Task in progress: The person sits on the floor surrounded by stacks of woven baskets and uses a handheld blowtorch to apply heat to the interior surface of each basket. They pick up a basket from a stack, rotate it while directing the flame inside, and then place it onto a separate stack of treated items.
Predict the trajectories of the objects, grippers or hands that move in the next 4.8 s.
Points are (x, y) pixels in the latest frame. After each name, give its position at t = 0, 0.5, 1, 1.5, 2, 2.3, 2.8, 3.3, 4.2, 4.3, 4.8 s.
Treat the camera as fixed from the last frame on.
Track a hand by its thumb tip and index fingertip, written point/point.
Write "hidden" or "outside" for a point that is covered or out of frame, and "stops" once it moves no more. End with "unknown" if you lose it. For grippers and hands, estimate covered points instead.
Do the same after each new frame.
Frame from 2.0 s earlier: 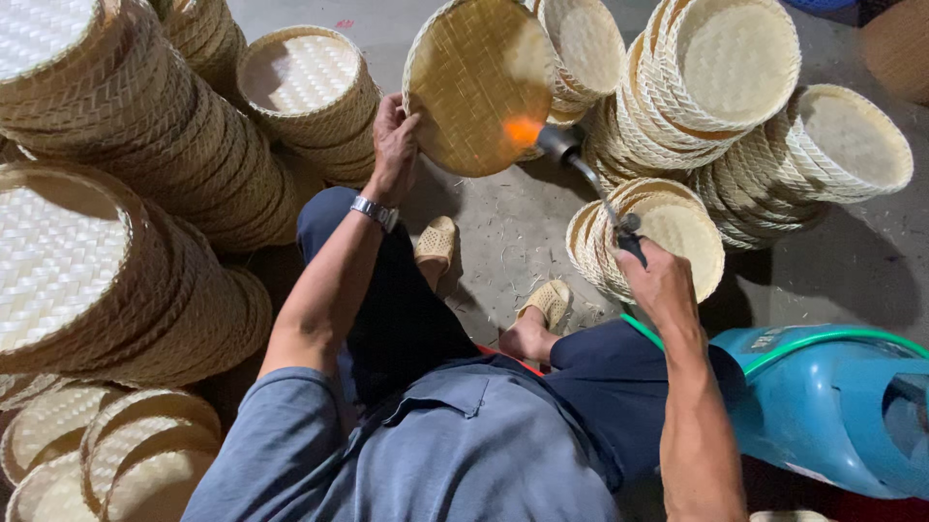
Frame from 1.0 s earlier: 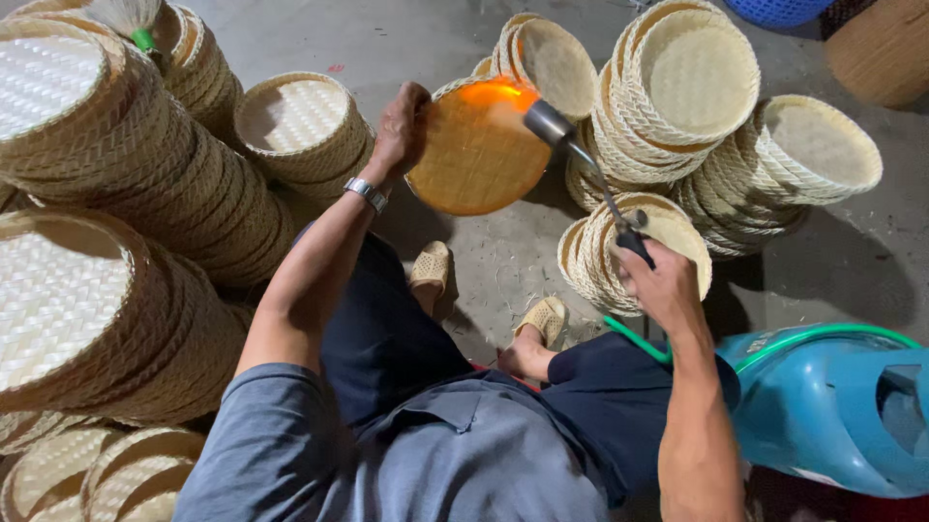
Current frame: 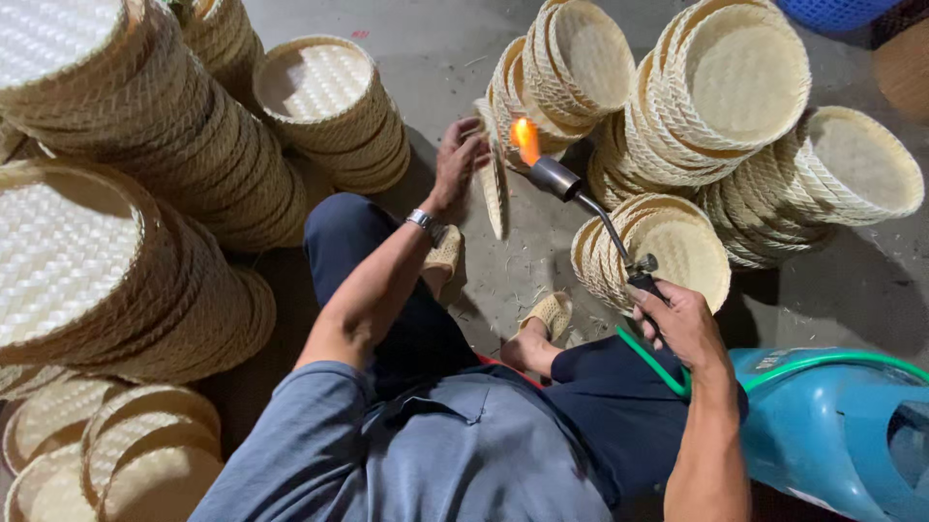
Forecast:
gas blowtorch with green hose: (604, 218) (583, 208) (625, 187) (647, 193) (654, 170) (611, 188) (701, 176) (709, 172) (671, 161) (679, 162) (611, 185)
round woven bamboo basket: (491, 171) (496, 187) (504, 173) (514, 149) (530, 137) (511, 106) (497, 130) (510, 105) (524, 95) (525, 88) (521, 79)
left hand: (480, 138)/(481, 121) (482, 165)/(494, 155) (461, 145)/(474, 140) (446, 133)/(458, 120) (459, 132)/(471, 119) (446, 116)/(452, 97) (449, 100)/(457, 102) (451, 93)/(461, 88) (443, 90)/(457, 81) (441, 89)/(456, 80) (444, 87)/(454, 73)
right hand: (636, 291)/(629, 299) (615, 272)/(615, 290) (642, 253)/(642, 273) (662, 266)/(659, 283) (673, 251)/(668, 268) (640, 279)/(637, 290) (695, 262)/(686, 278) (706, 266)/(695, 274) (685, 249)/(682, 270) (690, 252)/(687, 268) (641, 269)/(637, 281)

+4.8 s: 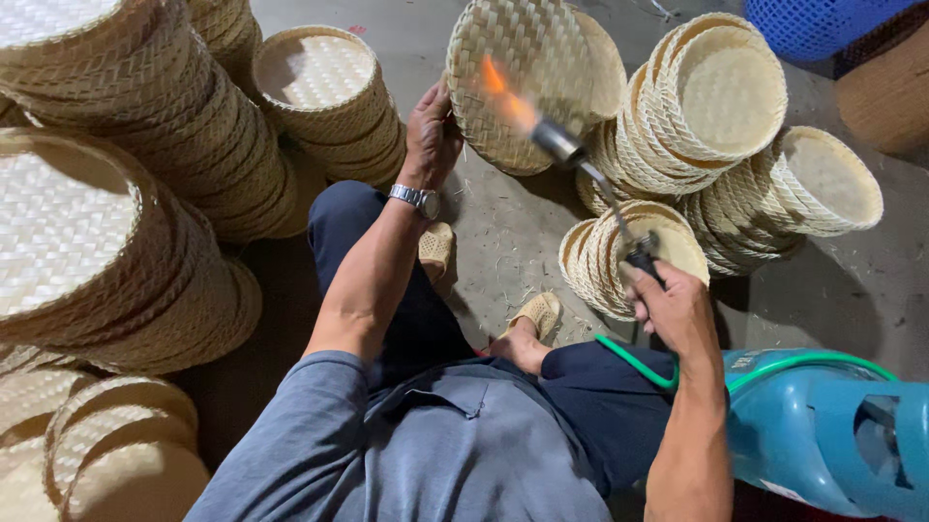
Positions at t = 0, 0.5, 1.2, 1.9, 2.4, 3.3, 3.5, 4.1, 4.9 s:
gas blowtorch with green hose: (605, 190) (600, 211) (656, 195) (668, 178) (603, 203) (643, 198) (588, 192) (636, 155) (705, 218)
round woven bamboo basket: (520, 84) (498, 74) (500, 91) (517, 131) (520, 104) (517, 96) (499, 89) (509, 51) (600, 47)
left hand: (445, 87)/(455, 75) (425, 78)/(435, 63) (412, 70)/(431, 61) (460, 96)/(477, 96) (466, 82)/(479, 72) (449, 89)/(461, 77) (450, 92)/(458, 79) (468, 86)/(472, 76) (341, 111)/(348, 114)
right hand: (631, 271)/(627, 283) (632, 286)/(632, 308) (680, 273)/(673, 292) (687, 247)/(683, 267) (650, 270)/(654, 295) (669, 263)/(671, 288) (628, 269)/(622, 284) (646, 238)/(642, 255) (684, 308)/(677, 316)

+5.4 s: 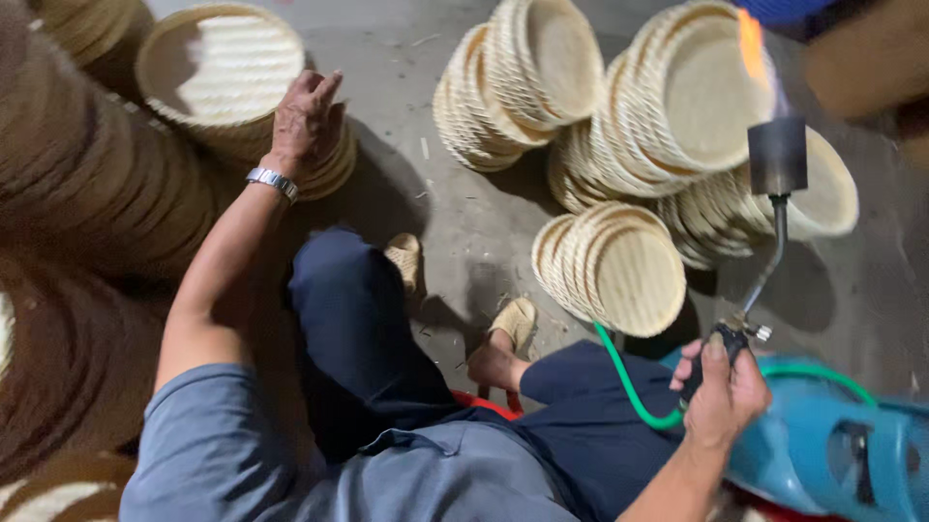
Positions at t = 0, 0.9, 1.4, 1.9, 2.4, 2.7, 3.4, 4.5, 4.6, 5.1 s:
gas blowtorch with green hose: (777, 254) (784, 274) (768, 269) (765, 259) (786, 260) (781, 255) (768, 234) (802, 231) (803, 231) (821, 220)
round woven bamboo basket: (636, 276) (650, 255) (634, 240) (660, 251) (696, 201) (676, 124) (595, 96) (586, 43) (582, 45) (603, 48)
left hand: (343, 104)/(340, 76) (582, 240)/(582, 231) (565, 222)/(554, 207) (592, 228)/(578, 209) (571, 179)/(572, 171) (529, 116)/(530, 108) (455, 128)/(462, 125) (456, 98)/(449, 90) (453, 98)/(447, 91) (471, 97)/(460, 94)
right hand: (715, 342)/(704, 342) (712, 341)/(692, 345) (701, 336)/(682, 339) (701, 329)/(683, 331) (715, 329)/(696, 325) (711, 324)/(695, 319) (703, 311)/(685, 307) (722, 317)/(705, 317) (722, 315)/(705, 317) (742, 312)/(726, 318)

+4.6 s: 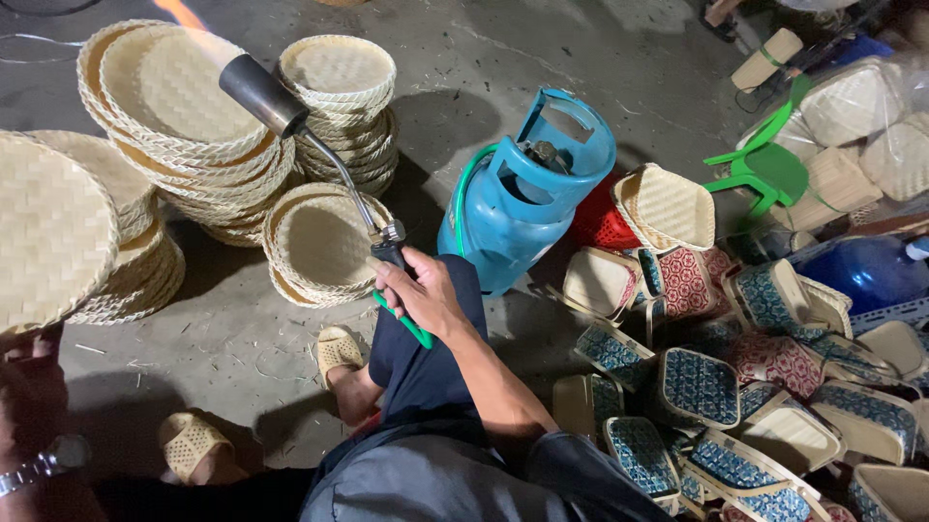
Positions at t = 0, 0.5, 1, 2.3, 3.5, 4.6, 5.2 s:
gas blowtorch with green hose: (343, 170) (341, 153) (268, 204) (214, 198) (156, 195) (218, 191) (230, 221)
round woven bamboo basket: (29, 232) (23, 231) outside outside (88, 236) (248, 321) (178, 295)
left hand: (48, 343)/(38, 343) (51, 332)/(39, 340) (24, 328)/outside (45, 333)/outside (91, 326)/(58, 309) (122, 350)/(79, 311) (103, 352)/(116, 355)
right hand: (379, 267)/(379, 276) (387, 250)/(390, 260) (343, 276)/(352, 282) (299, 246)/(316, 245) (244, 244)/(277, 247) (303, 266)/(307, 248) (304, 272)/(315, 272)

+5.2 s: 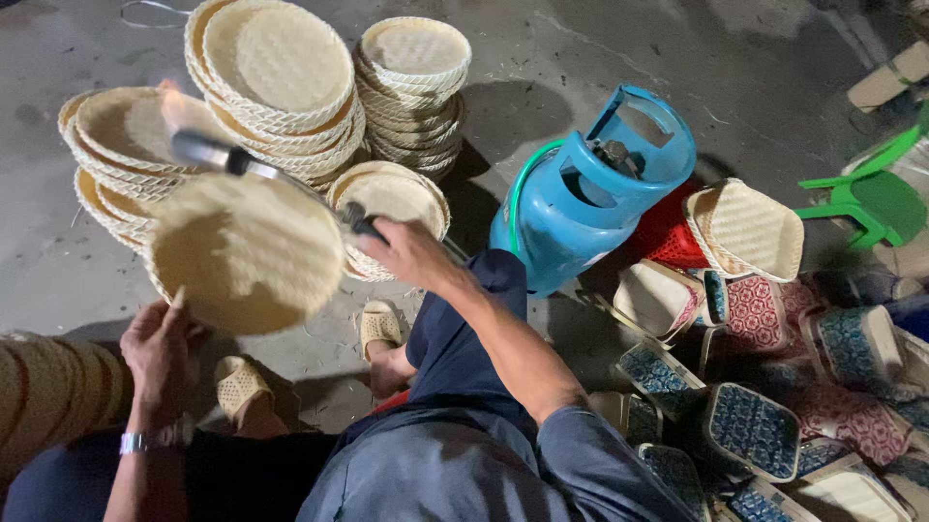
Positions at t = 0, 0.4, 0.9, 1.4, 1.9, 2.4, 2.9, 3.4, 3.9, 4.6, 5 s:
gas blowtorch with green hose: (302, 188) (273, 247) (287, 253) (260, 209) (300, 244) (307, 223) (307, 204) (281, 170) (301, 239) (339, 184) (342, 199)
round woven bamboo basket: (247, 252) (150, 188) (94, 210) (134, 203) (86, 217) (97, 219) (121, 228) (160, 228) (196, 229) (283, 324) (206, 311)
left hand: (178, 294)/(188, 299) (128, 276)/(138, 272) (78, 292)/(76, 282) (124, 289)/(126, 279) (70, 298)/(57, 288) (26, 297)/(26, 286) (8, 290)/(19, 279) (53, 279)/(60, 269) (117, 277)/(81, 245) (294, 326)/(274, 322) (186, 297)/(179, 304)
right hand: (362, 246)/(371, 248) (358, 280)/(373, 270) (352, 289)/(364, 278) (323, 260)/(341, 252) (367, 274)/(380, 269) (371, 259)/(388, 261) (373, 243)/(386, 250) (354, 221)/(369, 231) (367, 265)/(389, 270) (399, 237)/(407, 242) (397, 246)/(404, 250)

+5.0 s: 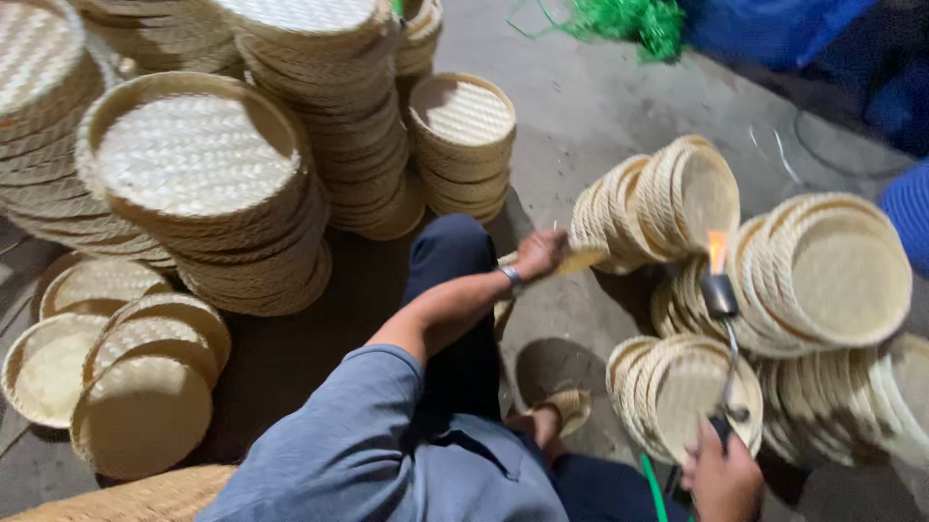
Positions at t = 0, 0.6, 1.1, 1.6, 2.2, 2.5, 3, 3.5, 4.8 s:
gas blowtorch with green hose: (732, 362) (693, 312) (633, 318) (737, 290) (762, 305) (741, 329) (701, 336) (762, 361) (740, 349)
round woven bamboo basket: (563, 264) (612, 250) (612, 218) (629, 244) (647, 220) (639, 198) (626, 185) (647, 217) (637, 256)
left hand: (573, 248)/(564, 244) (569, 212)/(574, 221) (566, 200)/(575, 203) (578, 213)/(587, 218) (573, 197)/(586, 197) (560, 184)/(577, 179) (547, 177)/(567, 170) (571, 184)/(582, 187) (602, 217)/(611, 221)
right hand: (705, 428)/(698, 433) (678, 380)/(675, 397) (651, 395)/(652, 399) (741, 373)/(734, 390) (757, 390)/(746, 403) (737, 408)/(730, 425) (701, 423)/(693, 439) (760, 443)/(747, 461) (741, 421)/(733, 439)

